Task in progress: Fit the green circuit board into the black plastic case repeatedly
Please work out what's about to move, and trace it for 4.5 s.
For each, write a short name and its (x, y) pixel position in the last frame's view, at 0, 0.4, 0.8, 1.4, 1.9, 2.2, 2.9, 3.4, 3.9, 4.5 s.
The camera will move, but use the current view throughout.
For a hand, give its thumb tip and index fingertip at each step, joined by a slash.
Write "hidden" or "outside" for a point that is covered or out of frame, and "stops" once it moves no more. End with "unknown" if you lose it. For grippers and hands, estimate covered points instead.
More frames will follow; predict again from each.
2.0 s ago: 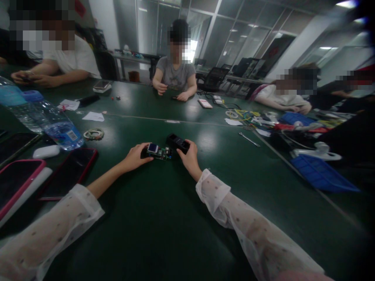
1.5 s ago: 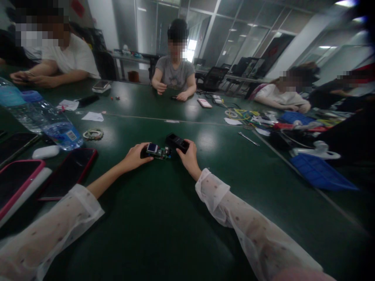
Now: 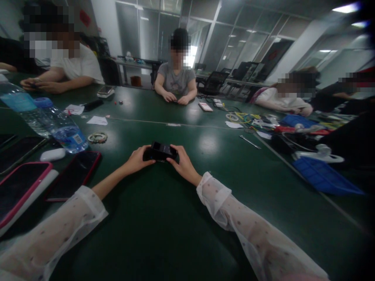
black plastic case: (163, 151) (164, 151) (162, 152) (161, 155) (161, 159) (161, 159) (161, 158) (162, 156) (161, 155) (174, 142)
left hand: (155, 161)/(153, 147) (154, 161)/(152, 147) (154, 161)/(152, 147) (156, 161)/(153, 145) (150, 150)/(154, 146) (151, 150)/(155, 147) (151, 150)/(155, 148) (151, 150)/(154, 147) (155, 162)/(153, 147) (154, 161)/(154, 147)
right hand: (169, 159)/(170, 145) (169, 159)/(170, 146) (169, 159)/(170, 146) (167, 163)/(167, 148) (167, 165)/(165, 153) (167, 165)/(164, 154) (167, 165)/(164, 153) (167, 164)/(167, 150) (168, 163)/(168, 148) (177, 151)/(184, 140)

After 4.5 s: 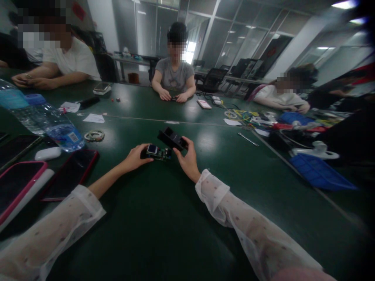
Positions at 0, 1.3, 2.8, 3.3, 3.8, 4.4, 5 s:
black plastic case: (172, 140) (176, 145) (160, 155) (159, 158) (159, 158) (159, 153) (162, 147)
left hand: (152, 159)/(152, 145) (153, 159)/(152, 145) (148, 148)/(151, 143) (150, 149)/(155, 145) (150, 149)/(156, 146) (153, 159)/(152, 143) (152, 160)/(151, 144)
right hand: (176, 149)/(182, 137) (178, 152)/(182, 142) (165, 163)/(165, 150) (165, 164)/(163, 152) (165, 164)/(163, 152) (165, 162)/(165, 148) (168, 156)/(172, 143)

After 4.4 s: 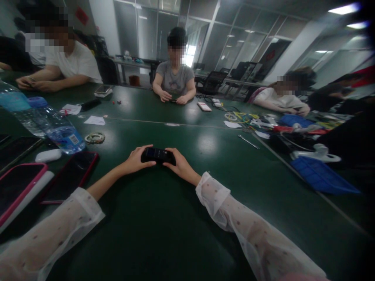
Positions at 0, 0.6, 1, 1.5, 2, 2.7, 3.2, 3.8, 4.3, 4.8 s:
black plastic case: (159, 155) (162, 149) (178, 143) (177, 147) (176, 147) (168, 145) (162, 150) (159, 153) (160, 156) (160, 157)
left hand: (153, 162)/(152, 145) (152, 162)/(151, 146) (152, 161)/(152, 146) (152, 161)/(152, 146) (152, 161)/(152, 146) (152, 161)/(152, 146) (152, 161)/(151, 145) (153, 164)/(147, 141) (149, 151)/(150, 145) (151, 152)/(153, 148)
right hand: (165, 164)/(166, 150) (168, 158)/(172, 145) (180, 150)/(186, 140) (179, 152)/(186, 141) (179, 153)/(183, 141) (172, 154)/(178, 141) (167, 159)/(169, 145) (167, 161)/(167, 145) (165, 165)/(164, 151) (165, 165)/(163, 152)

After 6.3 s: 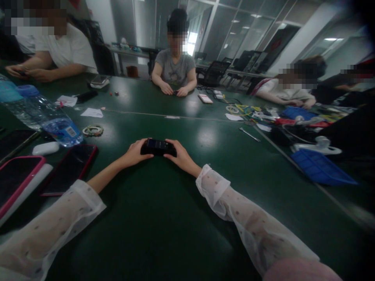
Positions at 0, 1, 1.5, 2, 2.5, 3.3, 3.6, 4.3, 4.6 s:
black plastic case: (159, 147) (178, 139) (178, 140) (178, 140) (177, 139) (173, 134) (164, 141) (159, 147) (159, 147)
right hand: (167, 155)/(166, 140) (180, 145)/(186, 136) (180, 146)/(186, 135) (180, 146)/(186, 135) (179, 145)/(185, 135) (177, 143)/(184, 131) (170, 150)/(173, 135) (165, 156)/(165, 142) (165, 157)/(165, 142)

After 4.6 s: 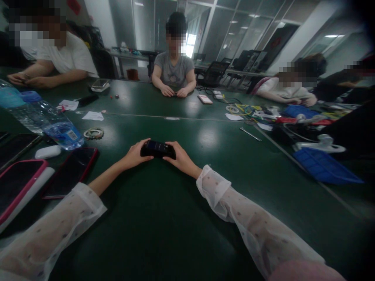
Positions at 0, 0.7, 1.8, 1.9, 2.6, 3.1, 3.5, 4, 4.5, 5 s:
black plastic case: (159, 148) (159, 149) (160, 147) (160, 146) (161, 148) (160, 149) (160, 151) (160, 151) (160, 150) (169, 136)
right hand: (165, 158)/(165, 144) (165, 157)/(165, 143) (169, 146)/(166, 152) (169, 147)/(166, 152) (170, 146)/(169, 150) (170, 150)/(165, 145) (168, 156)/(164, 145) (167, 158)/(163, 145) (167, 158)/(163, 144) (176, 146)/(177, 132)

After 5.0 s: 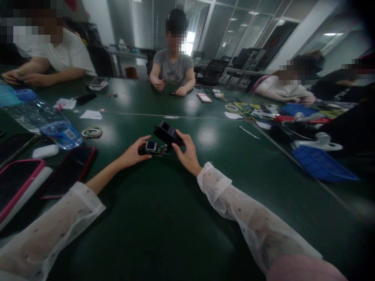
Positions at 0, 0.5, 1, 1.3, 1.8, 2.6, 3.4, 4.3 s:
black plastic case: (169, 134) (178, 138) (177, 138) (177, 138) (176, 138) (177, 138) (163, 140) (158, 148)
right hand: (175, 145)/(176, 130) (182, 142)/(184, 132) (181, 145)/(183, 133) (181, 145)/(183, 133) (181, 145)/(182, 132) (180, 144)/(184, 134) (170, 150)/(173, 135) (165, 158)/(165, 143)

